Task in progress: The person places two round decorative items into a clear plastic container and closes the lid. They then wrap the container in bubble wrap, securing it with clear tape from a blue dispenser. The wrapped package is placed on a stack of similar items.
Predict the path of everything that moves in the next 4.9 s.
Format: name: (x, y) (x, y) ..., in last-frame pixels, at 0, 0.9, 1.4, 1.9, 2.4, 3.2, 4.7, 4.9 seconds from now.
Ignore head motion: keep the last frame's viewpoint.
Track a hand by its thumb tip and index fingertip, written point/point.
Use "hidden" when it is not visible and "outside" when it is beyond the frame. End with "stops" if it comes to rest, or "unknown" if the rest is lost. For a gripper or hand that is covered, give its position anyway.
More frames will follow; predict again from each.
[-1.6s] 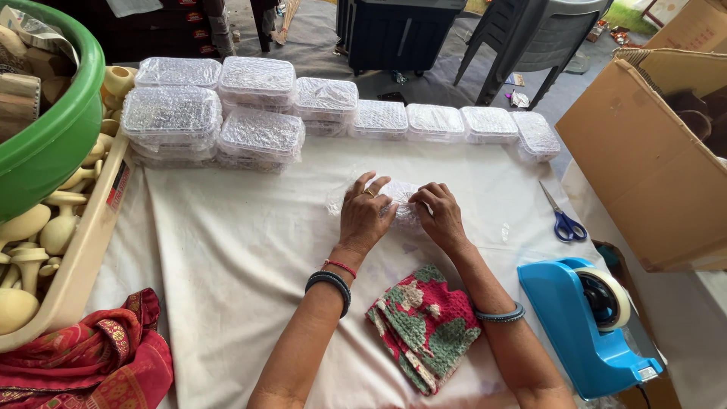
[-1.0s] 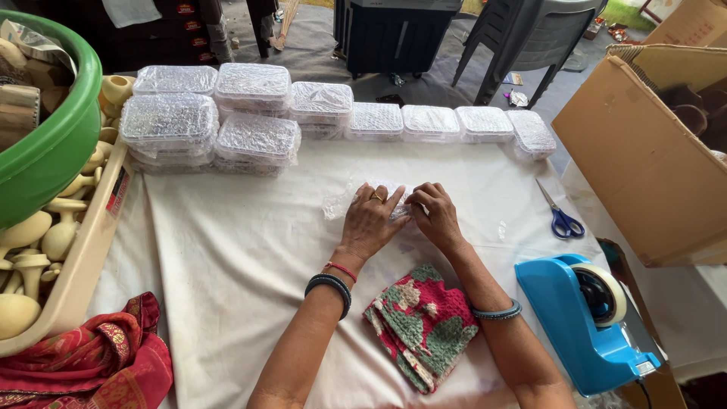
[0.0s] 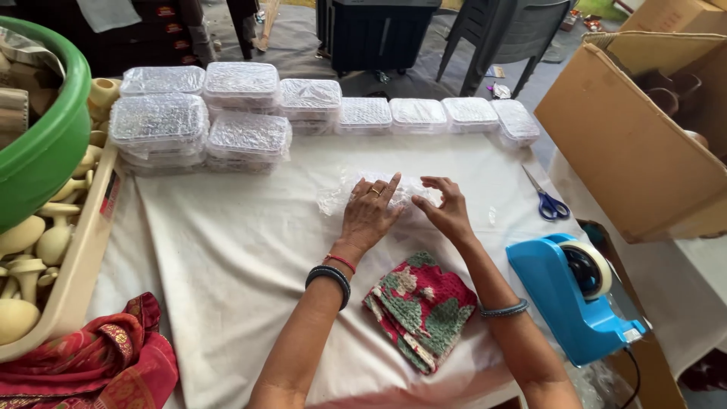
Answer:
left hand: (402, 207)/(399, 172) (399, 208)/(395, 169) (400, 205)/(397, 195) (399, 206)/(402, 194) stops
right hand: (413, 198)/(422, 180) (414, 202)/(414, 200) (411, 199)/(413, 197) (408, 192)/(409, 176) (412, 189)/(413, 187) (411, 205)/(408, 199) (454, 205)/(445, 178) (434, 211)/(433, 186)

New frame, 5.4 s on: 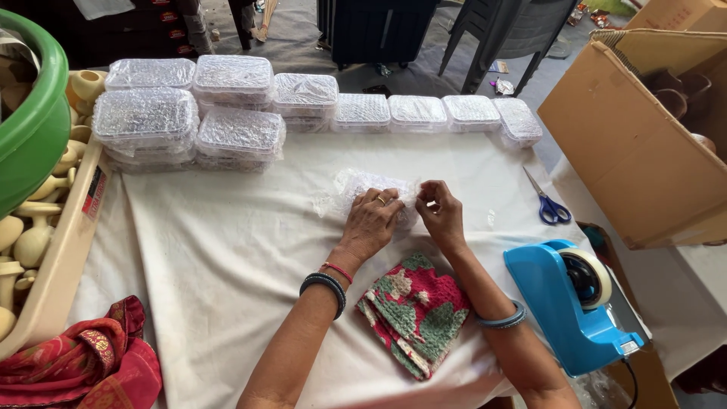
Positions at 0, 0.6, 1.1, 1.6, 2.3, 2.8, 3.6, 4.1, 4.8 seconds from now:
left hand: (398, 213)/(400, 205) (396, 212)/(402, 188) (398, 210)/(398, 195) stops
right hand: (416, 199)/(423, 189) (405, 197)/(404, 191) (417, 194)/(417, 185) (411, 199)/(408, 184) (409, 199)/(402, 186) (402, 203)/(399, 193) (408, 202)/(406, 193) (403, 204)/(400, 195) (435, 212)/(436, 198)

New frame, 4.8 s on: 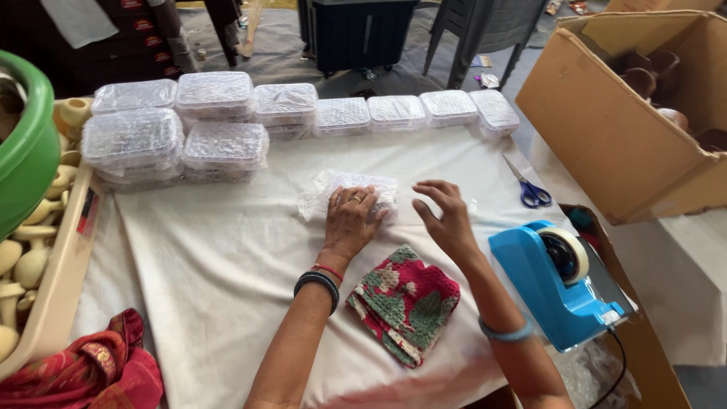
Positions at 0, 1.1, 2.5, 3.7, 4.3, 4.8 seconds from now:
strip of clear tape: hidden hidden (608, 303) (560, 267) (474, 253) (427, 245)
right hand: (414, 205)/(414, 191) (597, 285)/(585, 284) (637, 315)/(628, 314) (580, 270)/(574, 258) (400, 180)/(385, 171) (398, 187)/(388, 174)

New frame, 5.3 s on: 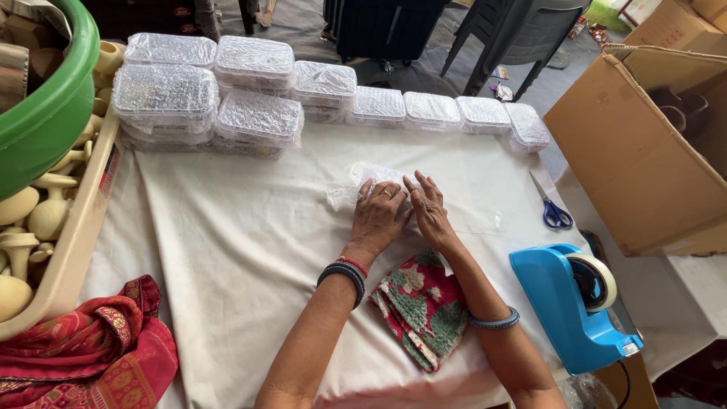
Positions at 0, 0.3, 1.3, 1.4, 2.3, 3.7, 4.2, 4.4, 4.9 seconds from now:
left hand: (412, 210)/(404, 192) (413, 208)/(405, 193) (412, 210)/(404, 197) (412, 210)/(404, 198) (413, 209)/(405, 196) (408, 208)/(398, 176) (406, 210)/(396, 170) (405, 197)/(389, 166) (351, 167)/(347, 164)
right hand: (413, 194)/(405, 179) (410, 191)/(401, 178) (418, 198)/(417, 192) (430, 193)/(433, 188) (418, 187)/(421, 185) (427, 207)/(410, 186) (408, 209)/(405, 190) (422, 195)/(425, 181) (436, 192)/(443, 175)

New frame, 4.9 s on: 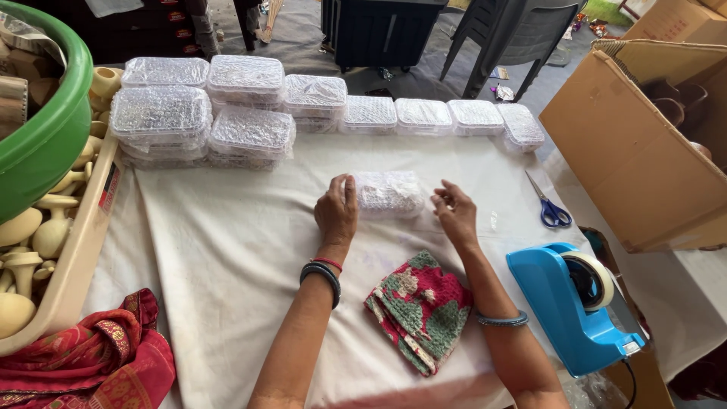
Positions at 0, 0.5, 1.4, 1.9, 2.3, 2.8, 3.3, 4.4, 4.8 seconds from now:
bubble-wrapped clear plastic container: (385, 194) (388, 195) (408, 194) (375, 203) (378, 222) (382, 227) (391, 226) (401, 227) (402, 231)
left hand: (348, 177)/(345, 174) (361, 179)/(345, 174) (344, 176)/(329, 168) (360, 182)/(356, 176) (369, 184)/(372, 190) (378, 186)/(386, 189) (396, 186)/(398, 175) (419, 217)/(406, 187) (420, 224)/(416, 195)
right hand: (434, 198)/(441, 181) (399, 222)/(423, 167) (401, 217)/(433, 178) (374, 237)/(407, 193) (412, 201)/(419, 189) (411, 207)/(408, 188) (431, 197)/(427, 192) (425, 203)/(429, 194) (422, 216)/(426, 182)

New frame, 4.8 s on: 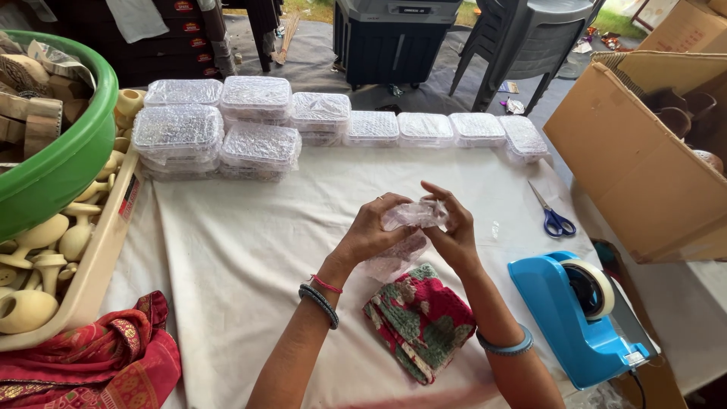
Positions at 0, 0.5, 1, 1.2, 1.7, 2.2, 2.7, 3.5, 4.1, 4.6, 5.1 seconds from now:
bubble-wrapped clear plastic container: (400, 236) (392, 240) (377, 240) (375, 241) (374, 240) (374, 240) (372, 244) (371, 242) (371, 239) (366, 238) (364, 240)
left hand: (418, 230)/(413, 202) (403, 223)/(409, 201) (388, 216)/(396, 202) (381, 204)/(382, 196) (388, 219)/(378, 200) (379, 220)/(361, 201) (378, 223)/(361, 206) (371, 244)/(375, 213) (367, 243)/(373, 214) (364, 235)/(369, 215) (362, 237)/(367, 216)
right hand: (419, 222)/(422, 189) (419, 217)/(413, 212) (401, 228)/(393, 221) (391, 237)/(385, 230) (399, 219)/(410, 195) (385, 226)/(395, 213) (401, 228)/(391, 221) (401, 234)/(386, 226) (402, 245)/(383, 225) (511, 285)/(509, 267) (616, 303)/(618, 296)

